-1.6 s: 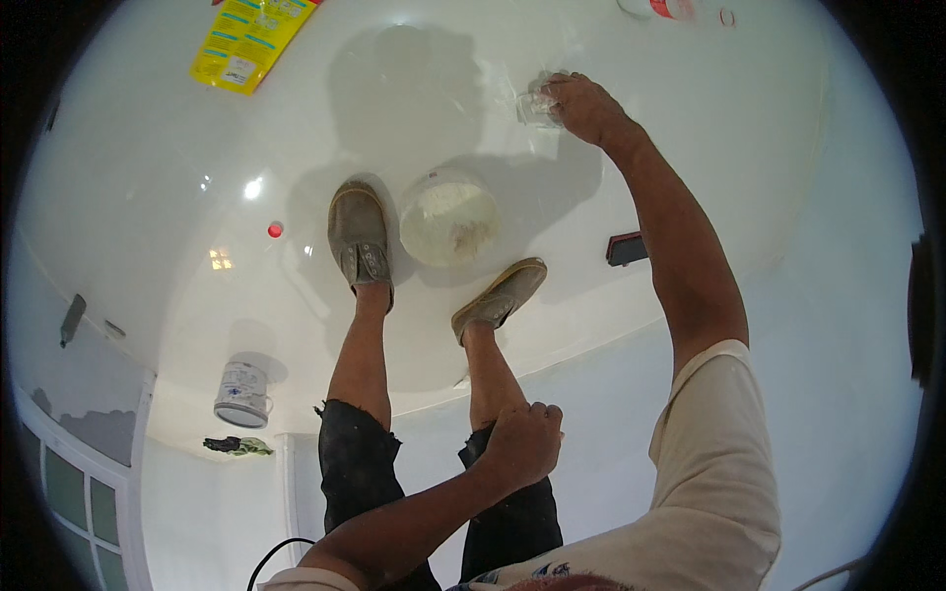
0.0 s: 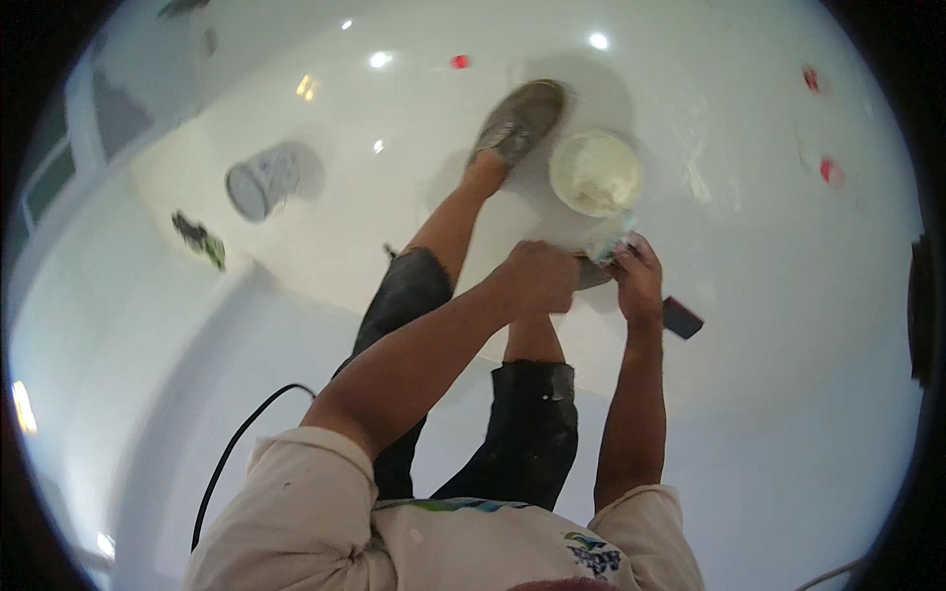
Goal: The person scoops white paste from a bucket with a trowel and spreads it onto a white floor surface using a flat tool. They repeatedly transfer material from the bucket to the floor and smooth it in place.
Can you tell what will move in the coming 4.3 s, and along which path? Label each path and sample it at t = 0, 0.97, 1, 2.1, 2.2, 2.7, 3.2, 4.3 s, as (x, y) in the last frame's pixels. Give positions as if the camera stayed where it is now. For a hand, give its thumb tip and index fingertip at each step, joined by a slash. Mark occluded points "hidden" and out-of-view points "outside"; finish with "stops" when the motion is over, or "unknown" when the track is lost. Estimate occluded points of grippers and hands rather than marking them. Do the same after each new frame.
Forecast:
teal-edged grout float: (609, 239) (560, 198) (556, 189) (557, 263) (538, 238) (542, 174) (605, 162) (551, 189)
metal putty knife: hidden (463, 314) (463, 314) (479, 225) (486, 226) (510, 209) (531, 167) (527, 212)
left hand: (560, 289)/(551, 283) (473, 331)/(479, 336) (476, 324)/(483, 329) (480, 262)/(468, 242) (482, 263)/(475, 242) (499, 244)/(496, 222) (515, 195)/(510, 181) (529, 228)/(518, 212)
right hand: (620, 246)/(612, 235) (568, 220)/(571, 189) (563, 211)/(567, 179) (564, 272)/(569, 246) (543, 254)/(556, 233) (546, 191)/(548, 177) (604, 175)/(619, 162) (555, 212)/(558, 190)

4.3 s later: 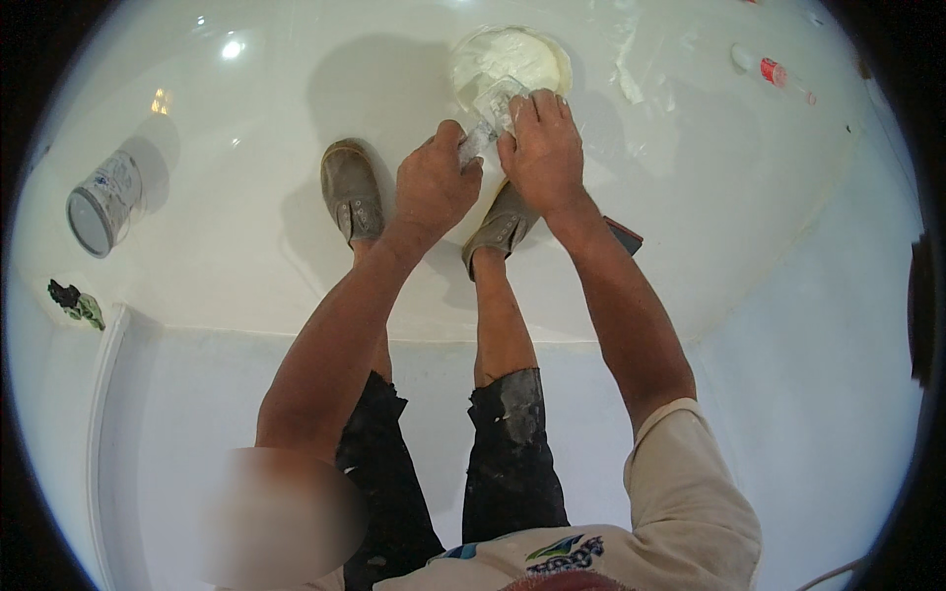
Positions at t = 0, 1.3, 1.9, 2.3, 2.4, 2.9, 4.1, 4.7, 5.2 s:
teal-edged grout float: (506, 105) (617, 194) (640, 122) (623, 88) (612, 71) (614, 53) (578, 92) (592, 114) (644, 147)
metal putty knife: (477, 139) (532, 109) (592, 24) (595, 35) (590, 39) (590, 38) (573, 89) (520, 47) (589, 4)
left hand: (476, 164)/(457, 143) (493, 137)/(485, 110) (568, 8)/(569, 1) (571, 14)/(566, 7) (573, 16)/(567, 13) (580, 28)/(572, 27) (564, 88)/(533, 77) (494, 31)/(471, 25) outside
right hand: (513, 136)/(518, 105) (624, 197)/(624, 191) (645, 129)/(639, 126) (627, 90)/(622, 97) (621, 77)/(618, 83) (619, 66)/(615, 68) (596, 98)/(609, 90) (608, 127)/(606, 122) (654, 155)/(661, 148)

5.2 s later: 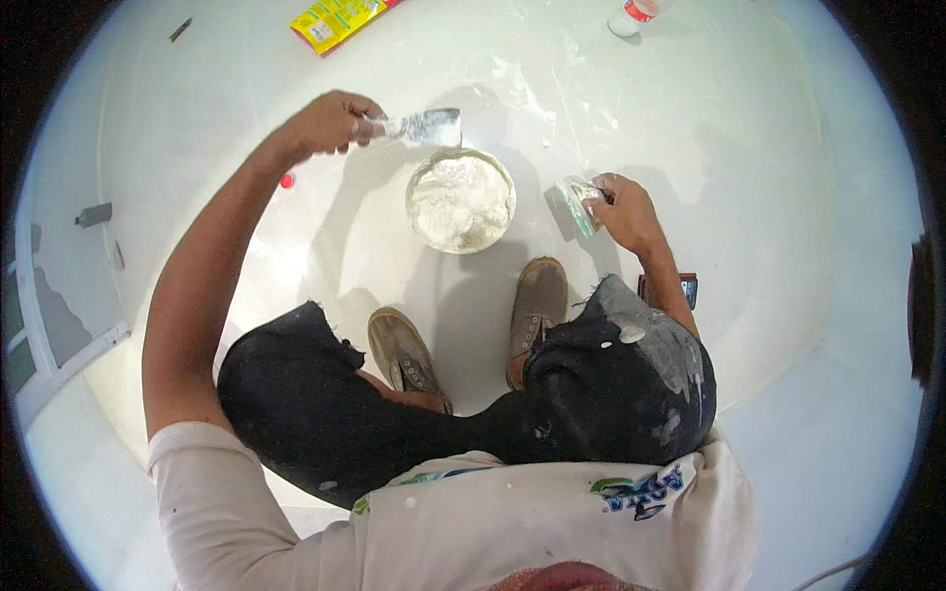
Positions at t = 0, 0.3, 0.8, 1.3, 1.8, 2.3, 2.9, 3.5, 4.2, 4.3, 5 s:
teal-edged grout float: (581, 204) (574, 210) (579, 215) (556, 153) (556, 135) (494, 207) (525, 230) (585, 102) (569, 110) (567, 91) (562, 54)
metal putty knife: (418, 127) (428, 66) (459, 69) (503, 98) (520, 112) (445, 199) (414, 210) (433, 202) (433, 187) (424, 192) (416, 193)
left hand: (375, 135)/(378, 128) (395, 59)/(396, 58) (430, 54)/(437, 48) (479, 78)/(482, 76) (497, 96)/(495, 93) (414, 189)/(395, 194) (395, 203)/(369, 210) (387, 242)/(375, 239) (389, 202)/(375, 203) (389, 206)/(376, 207) (366, 223)/(362, 225)
right hand: (592, 204)/(600, 191) (589, 210)/(591, 201) (594, 217)/(595, 210) (560, 155)/(557, 155) (566, 138)/(554, 136) (507, 199)/(504, 187) (552, 223)/(547, 213) (608, 108)/(606, 111) (590, 101)/(589, 102) (578, 80)/(574, 87) (560, 33)/(555, 36)

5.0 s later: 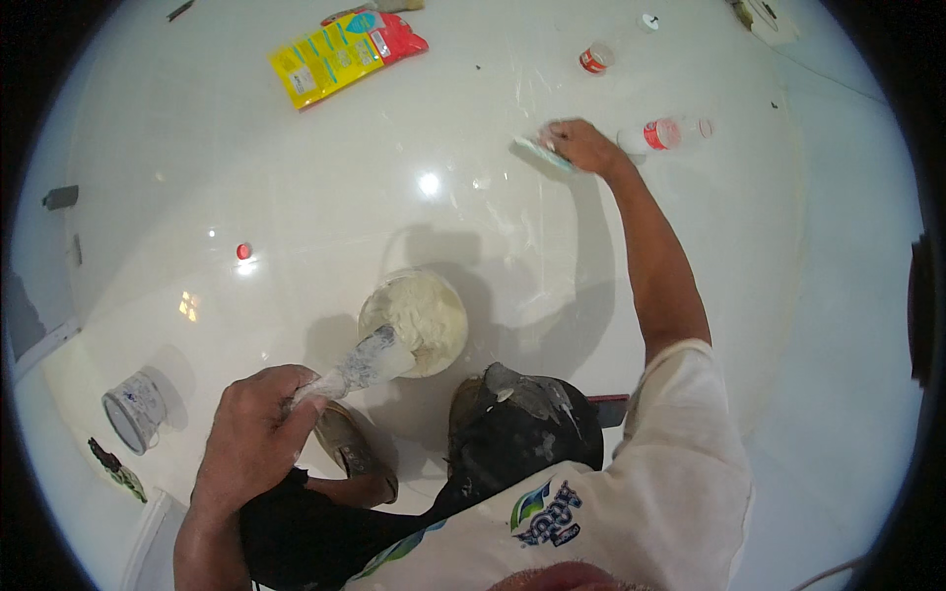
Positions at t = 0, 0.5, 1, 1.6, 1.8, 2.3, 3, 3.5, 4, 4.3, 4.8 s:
teal-edged grout float: (544, 152) (570, 159) (559, 152) (558, 16) outside outside (539, 5) outside outside (544, 21) outside
metal putty knife: (358, 368) (386, 318) (468, 315) (516, 125) (526, 98) (535, 77) (554, 79) (555, 90) (566, 93) (567, 107) (580, 115)
left hand: (315, 402)/(311, 390) (346, 366)/(340, 362) (425, 383)/(371, 369) (478, 136)/(438, 123) (524, 104)/(473, 92) (535, 78)/(481, 68) (545, 76)/(498, 71) (539, 88)/(497, 85) (561, 90)/(512, 91) (552, 108)/(505, 107) (552, 117)/(530, 120)
right hand: (548, 130)/(543, 128) (575, 166)/(563, 146) (559, 145)/(546, 136) (562, 11)/(558, 22) outside outside outside/(551, 3) outside outside (538, 11)/(531, 20) outside

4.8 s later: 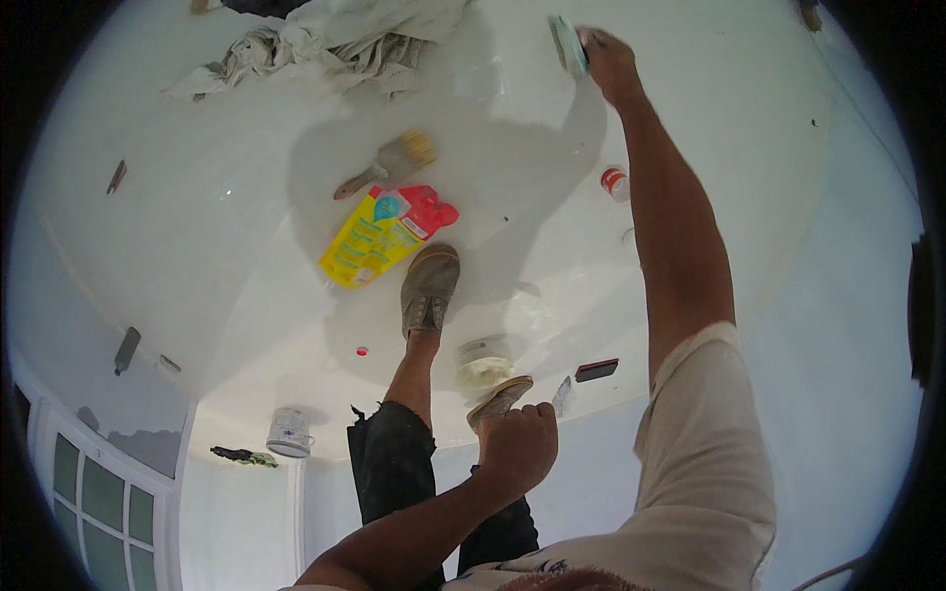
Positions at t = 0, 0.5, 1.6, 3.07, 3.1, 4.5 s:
teal-edged grout float: (569, 46) (523, 66) (508, 55) (534, 170) (527, 146) (447, 108)
metal putty knife: (562, 397) (559, 390) (527, 353) (435, 65) (412, 78) (265, 96)
left hand: (545, 430)/(538, 422) (548, 423)/(542, 416) (512, 391)/(496, 385) (417, 83)/(407, 74) (406, 99)/(396, 90) (242, 149)/(254, 145)
right hand: (581, 46)/(572, 40) (543, 63)/(533, 56) (518, 56)/(505, 51) (544, 180)/(537, 172) (551, 146)/(542, 141) (443, 101)/(435, 95)

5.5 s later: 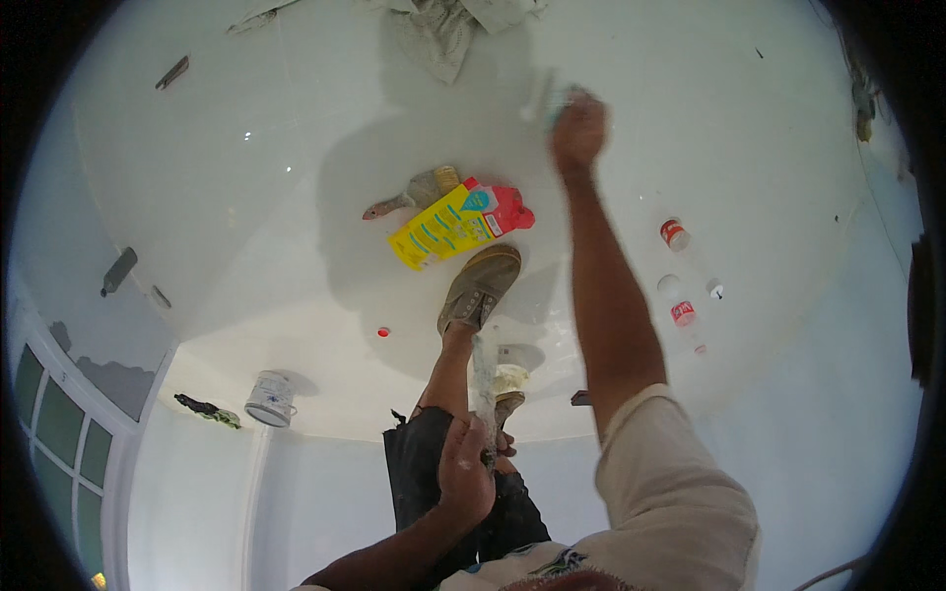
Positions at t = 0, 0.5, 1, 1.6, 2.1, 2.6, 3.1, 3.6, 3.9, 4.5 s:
teal-edged grout float: (554, 103) (499, 130) (644, 140) (644, 138) (629, 183) (640, 155) (603, 197) (620, 154) (580, 162) (580, 149)
metal putty knife: (483, 392) (483, 379) (498, 394) (516, 385) (570, 355) (577, 357) (592, 386) (593, 396) stops
left hand: (483, 421)/(495, 424) (478, 420)/(492, 419) (491, 427)/(502, 433) (500, 425)/(509, 428) (566, 382)/(570, 383) (568, 389)/(569, 393) (589, 416)/(590, 421) (581, 420)/(582, 428) stops
right hand: (566, 99)/(562, 94) (512, 122)/(514, 111) (648, 143)/(644, 133) (649, 141)/(644, 130) (642, 173)/(642, 167) (640, 145)/(634, 140) (607, 197)/(605, 193) (617, 147)/(609, 141) (602, 152)/(594, 144) (602, 139)/(595, 133)

